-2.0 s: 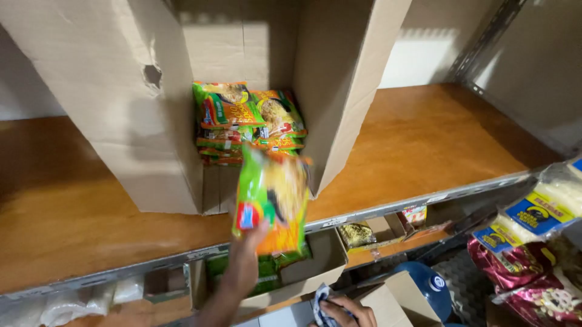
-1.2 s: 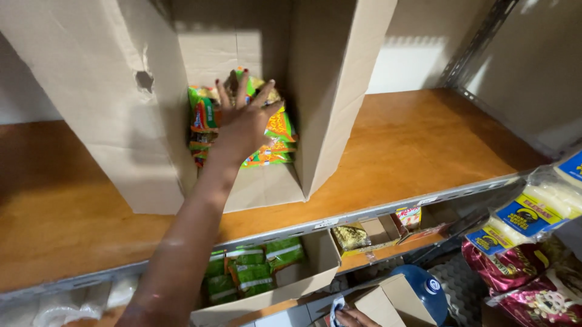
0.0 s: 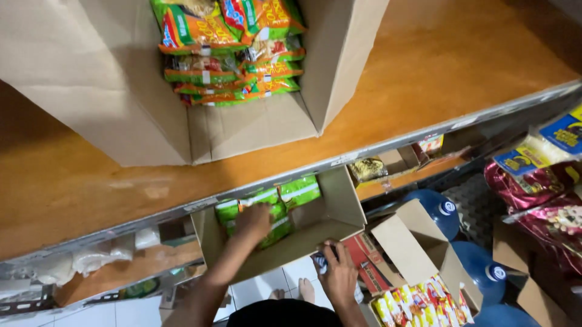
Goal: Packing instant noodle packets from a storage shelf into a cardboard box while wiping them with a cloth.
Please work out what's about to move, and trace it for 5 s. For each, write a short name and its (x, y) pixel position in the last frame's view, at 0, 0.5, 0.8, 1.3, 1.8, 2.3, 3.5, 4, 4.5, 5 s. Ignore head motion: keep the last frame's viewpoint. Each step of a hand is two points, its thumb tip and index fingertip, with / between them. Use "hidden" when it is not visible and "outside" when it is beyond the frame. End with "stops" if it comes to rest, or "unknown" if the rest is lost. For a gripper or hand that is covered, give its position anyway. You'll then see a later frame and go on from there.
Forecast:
green and orange noodle packet: (275, 227) (271, 223) (273, 212) (288, 224) (357, 237) (362, 250) (393, 253) (372, 240) (367, 243) (387, 263)
blue and white checked cloth: (321, 264) (319, 263) (318, 250) (364, 248) (415, 253) (419, 252) (379, 290) (372, 280) (405, 270) (417, 320)
left hand: (271, 217)/(267, 213) (263, 226)/(254, 215) (275, 216)/(268, 216) (272, 235)/(262, 244) (335, 244)/(320, 256) (352, 252)/(352, 222) (349, 243)/(360, 222) (334, 239)/(339, 215) (332, 237)/(339, 214) (354, 229)/(356, 217)
right hand: (317, 261)/(321, 247) (316, 260)/(322, 247) (314, 246)/(319, 230) (371, 229)/(384, 223) (409, 238)/(428, 231) (416, 249)/(431, 233) (362, 285)/(375, 262) (342, 284)/(375, 260) (405, 256)/(412, 235) (410, 286)/(412, 284)

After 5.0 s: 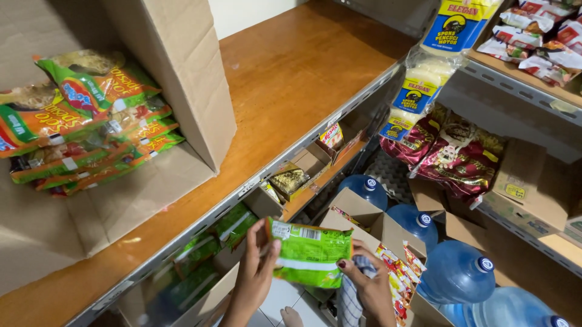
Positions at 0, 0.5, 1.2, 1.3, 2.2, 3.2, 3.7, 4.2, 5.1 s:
green and orange noodle packet: (309, 254) (300, 239) (294, 255) (292, 257) (277, 244) (134, 144) (47, 85) (36, 93) (36, 93)
green and orange noodle packet: hidden hidden hidden hidden hidden (171, 269) (171, 269) (171, 269) (201, 252)
blue and white checked cloth: (355, 289) (321, 294) (326, 242) (323, 240) (296, 264) (306, 235) (301, 236) (284, 257) (272, 279)
shallow open cardboard box: (200, 268) (200, 268) (200, 268) (200, 268) (200, 268) (200, 268) (200, 268) (200, 268) (215, 267)
left hand: (274, 239)/(276, 227) (281, 238)/(302, 230) (277, 261)/(292, 233) (280, 262)/(287, 232) (259, 259)/(277, 243) (91, 183)/(32, 162) (12, 84)/outside (95, 140)/(52, 96) (191, 252)/(182, 250)
right hand: (339, 264)/(342, 261) (309, 308)/(311, 294) (324, 243)/(323, 214) (319, 243)/(320, 216) (294, 272)/(295, 249) (306, 250)/(304, 231) (311, 241)/(302, 233) (273, 271)/(274, 238) (267, 283)/(266, 266)

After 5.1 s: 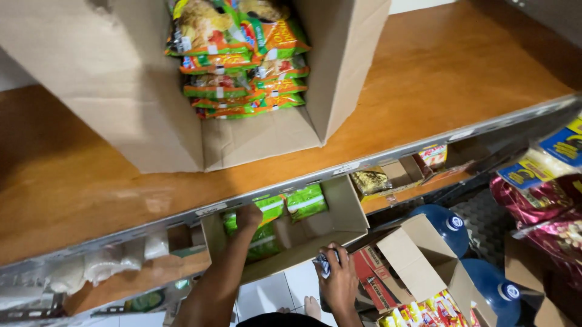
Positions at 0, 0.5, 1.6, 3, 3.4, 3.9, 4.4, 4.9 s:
green and orange noodle packet: (264, 211) (292, 212) (388, 284) (446, 296) (480, 289) (484, 303) (505, 285) (476, 283)
blue and white checked cloth: (324, 265) (324, 249) (438, 299) (535, 325) outside outside outside (529, 324)
left hand: (257, 206)/(251, 201) (291, 210)/(286, 210) (376, 276)/(388, 266) (430, 282)/(445, 279) (446, 281)/(461, 285) (489, 265)/(504, 266) (502, 288)/(485, 248) (458, 293)/(460, 256)
right hand: (318, 267)/(323, 251) (316, 252)/(323, 236) (442, 286)/(456, 274) (524, 316)/(559, 306) (484, 322)/(518, 315) outside/(510, 322) outside (508, 325)/(536, 306)

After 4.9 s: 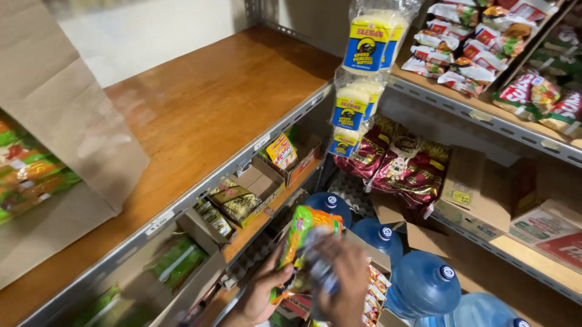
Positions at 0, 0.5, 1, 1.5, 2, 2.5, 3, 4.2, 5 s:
green and orange noodle packet: (305, 247) (283, 249) (273, 265) (255, 242) (264, 243) (216, 247) (93, 252) outside outside
blue and white checked cloth: (320, 262) (293, 266) (295, 252) (270, 263) (262, 273) (254, 275) (152, 269) (49, 123) (212, 310)
shallow open cardboard box: (141, 282) (141, 282) (141, 282) (141, 282) (141, 282) (141, 282) (141, 282) (141, 282) (135, 305)
left hand: (285, 266)/(287, 231) (253, 256)/(259, 232) (256, 268)/(268, 237) (226, 257)/(244, 234) (219, 261)/(245, 240) (184, 270)/(212, 236) (80, 281)/(70, 235) outside (146, 288)/(147, 284)
right hand: (313, 271)/(317, 245) (293, 285)/(293, 252) (286, 258)/(287, 232) (267, 284)/(268, 250) (256, 296)/(249, 261) (227, 302)/(237, 265) (138, 288)/(129, 267) outside (219, 321)/(205, 296)

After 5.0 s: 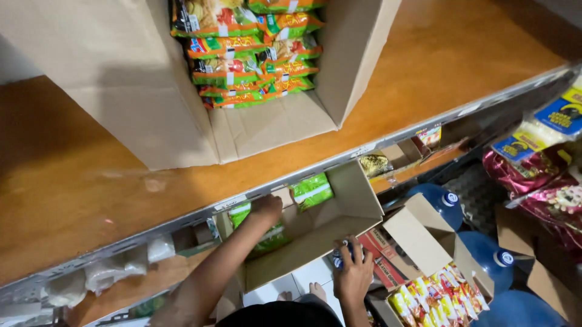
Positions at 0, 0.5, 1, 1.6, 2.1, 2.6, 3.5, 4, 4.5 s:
green and orange noodle packet: (269, 240) (267, 238) (310, 238) (320, 278) (350, 283) (346, 291) (331, 272) (352, 318) (347, 293)
blue and white checked cloth: (339, 258) (342, 264) (341, 243) (366, 238) (364, 274) (363, 276) (333, 280) (394, 306) (326, 314)
left hand: (276, 209)/(275, 207) (284, 232)/(283, 231) (289, 238)/(299, 228) (296, 251)/(293, 229) (307, 264)/(310, 235) (300, 265)/(310, 238) (288, 257)/(307, 243) (289, 259)/(314, 236) (305, 235)/(341, 236)
right hand: (341, 270)/(338, 243) (346, 274)/(341, 250) (344, 257)/(336, 229) (355, 236)/(380, 225) (359, 270)/(371, 256) (355, 277)/(368, 255) (320, 278)/(326, 259) (376, 267)/(376, 256) (313, 323)/(309, 314)

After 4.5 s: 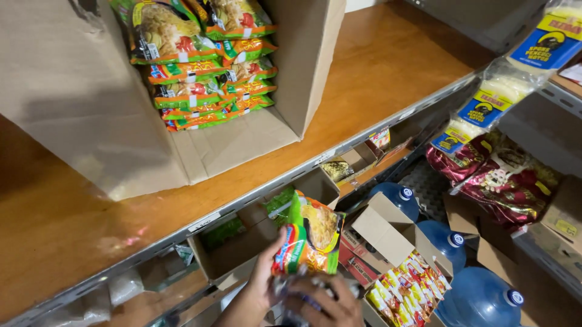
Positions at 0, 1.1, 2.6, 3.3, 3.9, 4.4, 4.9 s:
green and orange noodle packet: (311, 236) (300, 239) (438, 254) (479, 295) (474, 275) (418, 261) (422, 255)
blue and white checked cloth: (305, 295) (293, 280) (465, 304) (544, 293) (500, 309) (474, 321) (502, 291)
left hand: (276, 229)/(309, 226) (268, 245)/(283, 225) (410, 248)/(436, 242) (468, 285)/(473, 261) (447, 266)/(453, 245) (384, 241)/(403, 226) (396, 247)/(394, 232)
right hand: (294, 307)/(288, 297) (301, 281)/(301, 264) (448, 292)/(458, 277) (535, 273)/(547, 262) (496, 287)/(509, 274) (463, 288)/(458, 273) (489, 275)/(504, 269)

